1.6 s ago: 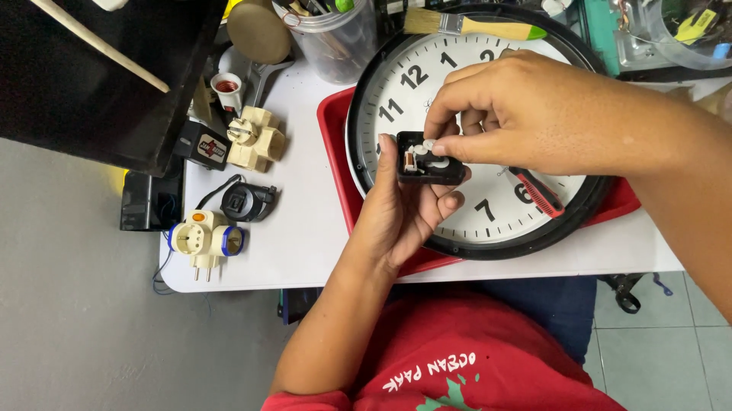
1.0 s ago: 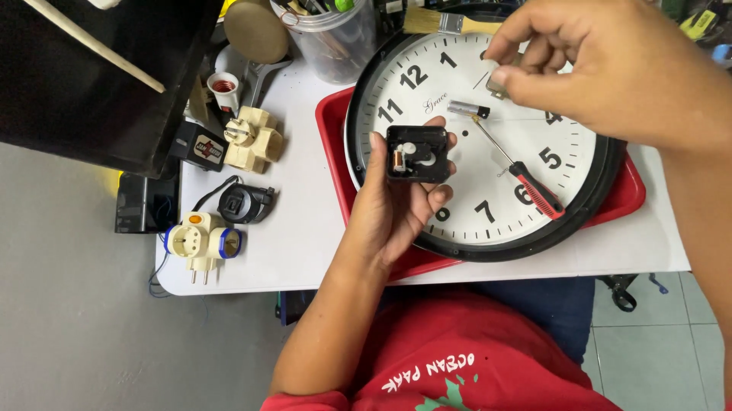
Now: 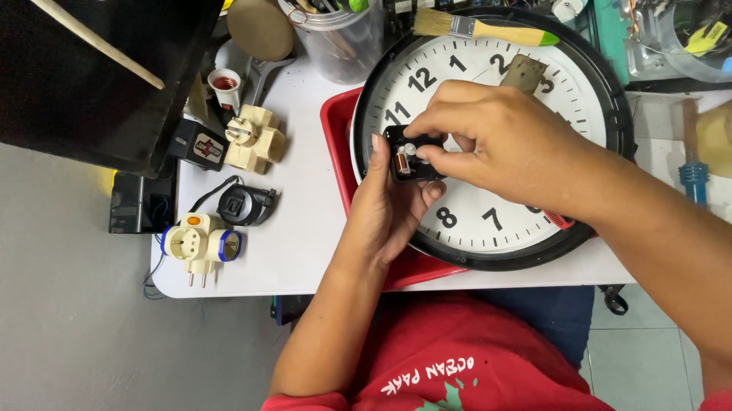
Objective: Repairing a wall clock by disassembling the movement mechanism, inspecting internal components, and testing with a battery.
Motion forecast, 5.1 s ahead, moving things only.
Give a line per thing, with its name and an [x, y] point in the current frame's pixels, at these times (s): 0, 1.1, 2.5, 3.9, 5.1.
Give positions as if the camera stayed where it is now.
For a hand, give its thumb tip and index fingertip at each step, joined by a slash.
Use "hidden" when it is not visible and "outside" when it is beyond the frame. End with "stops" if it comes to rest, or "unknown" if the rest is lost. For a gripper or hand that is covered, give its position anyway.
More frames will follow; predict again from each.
black clock movement housing: [414, 154] [415, 152] [407, 157] [409, 144] [448, 154]
small white plastic gear: [409, 150] [440, 127] hidden hidden hidden
left hand: [379, 132]/[428, 136] [377, 134]/[429, 122] [370, 133]/[434, 119] [364, 136]/[417, 120] [400, 140]/[464, 106]
right hand: [425, 153]/[410, 140] [452, 131]/[445, 119] [500, 114]/[498, 102] [458, 178]/[458, 168] [442, 182]/[447, 178]

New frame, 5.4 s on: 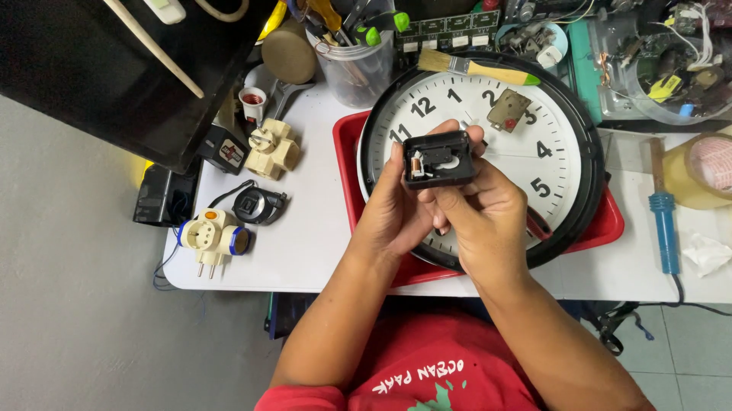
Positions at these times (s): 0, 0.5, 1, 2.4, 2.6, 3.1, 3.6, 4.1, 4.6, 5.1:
black clock movement housing: [438, 160] [438, 162] [443, 165] [439, 175] stops
left hand: [398, 143]/[458, 121] [398, 151]/[456, 129] [398, 153]/[457, 129] [398, 153]/[465, 137] [397, 156]/[465, 141] [397, 158]/[465, 142] [398, 159]/[464, 142] stops
right hand: [430, 174]/[434, 189] [432, 177]/[430, 194] [434, 180]/[433, 193] [425, 195]/[432, 194] [423, 195]/[435, 192] [420, 193]/[437, 186] [421, 191]/[437, 181] [424, 197]/[420, 200] [424, 193]/[428, 197] [424, 189]/[436, 182]

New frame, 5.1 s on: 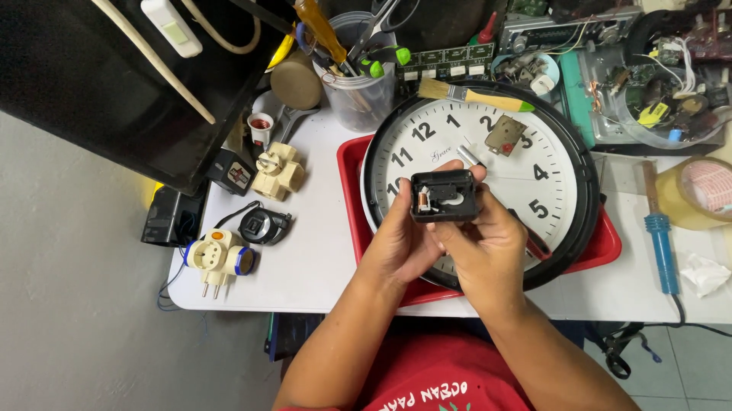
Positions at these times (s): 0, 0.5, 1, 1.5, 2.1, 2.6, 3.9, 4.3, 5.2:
black clock movement housing: [444, 196] [444, 196] [443, 197] [410, 135] [410, 118] stops
small white plastic gear: hidden hidden hidden hidden hidden hidden [468, 153] [487, 143] [481, 134]
left hand: [405, 180]/[460, 164] [405, 181]/[461, 164] [403, 183]/[457, 165] [369, 120]/[427, 104] [383, 100]/[430, 95] stops
right hand: [428, 213]/[439, 207] [427, 211]/[438, 206] [424, 211]/[433, 202] [438, 245]/[437, 239] [516, 161]/[511, 153] [479, 151]/[476, 146] [473, 157]/[473, 152] [491, 150]/[491, 148] [489, 139]/[485, 137]

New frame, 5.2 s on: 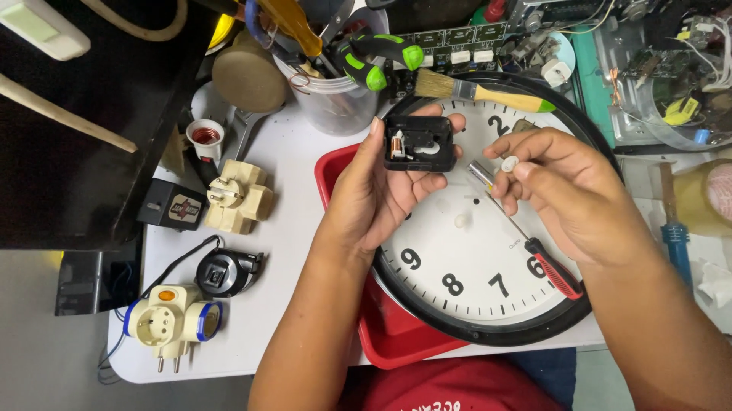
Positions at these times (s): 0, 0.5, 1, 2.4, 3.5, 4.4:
small white plastic gear: [510, 164] [502, 154] [510, 139] hidden [473, 191] [469, 194]
left hand: [382, 121]/[438, 110] [380, 120]/[438, 110] [383, 121]/[440, 112] [386, 123]/[436, 109] [377, 126]/[430, 107] [378, 138]/[436, 107]
right hand: [519, 170]/[517, 170] [509, 165]/[511, 163] [521, 143]/[523, 141] [433, 165]/[427, 133] [427, 176]/[434, 185] [421, 174]/[412, 166]

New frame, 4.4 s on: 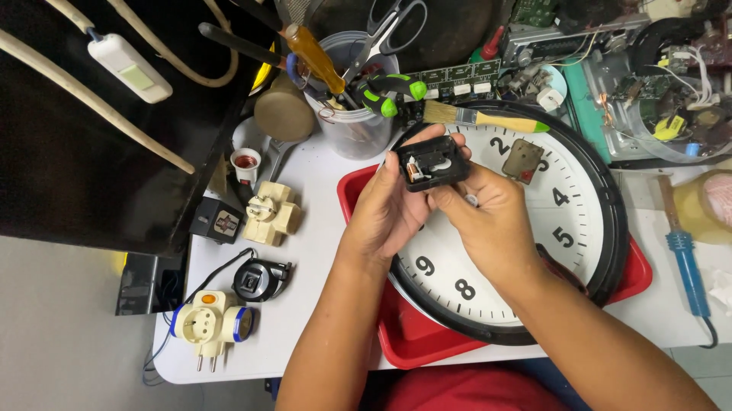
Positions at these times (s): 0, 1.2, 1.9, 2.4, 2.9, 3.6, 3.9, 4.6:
small white plastic gear: [471, 200] [468, 204] [477, 207] [486, 204] [483, 206] [475, 211] [482, 208] [494, 201]
right hand: [429, 185]/[422, 178] [427, 188]/[422, 177] [465, 216]/[457, 182] [476, 215]/[481, 189] [472, 215]/[486, 196] [460, 222]/[468, 213] [464, 221]/[470, 214] [487, 206]/[473, 198]

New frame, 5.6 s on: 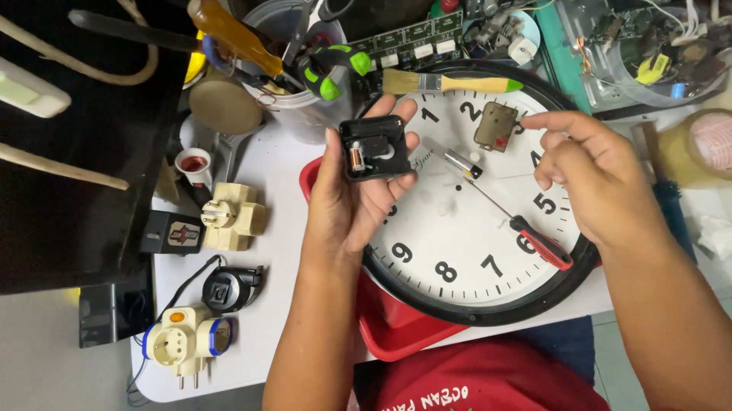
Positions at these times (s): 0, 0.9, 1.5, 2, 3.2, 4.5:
black clock movement housing: [374, 147] [381, 154] [383, 155] [383, 156] [386, 152] [390, 148]
small white plastic gear: hidden [447, 158] [417, 134] [401, 146] [380, 152] [384, 145]
left hand: [332, 130]/[390, 101] [347, 129]/[405, 112] [350, 128]/[408, 114] [352, 129]/[406, 115] [348, 130]/[403, 125] [348, 135]/[399, 120]
right hand: [550, 139]/[525, 127] [450, 168]/[452, 155] [418, 142]/[428, 132] [403, 153]/[394, 138] [397, 149]/[377, 137] [401, 171]/[388, 144]

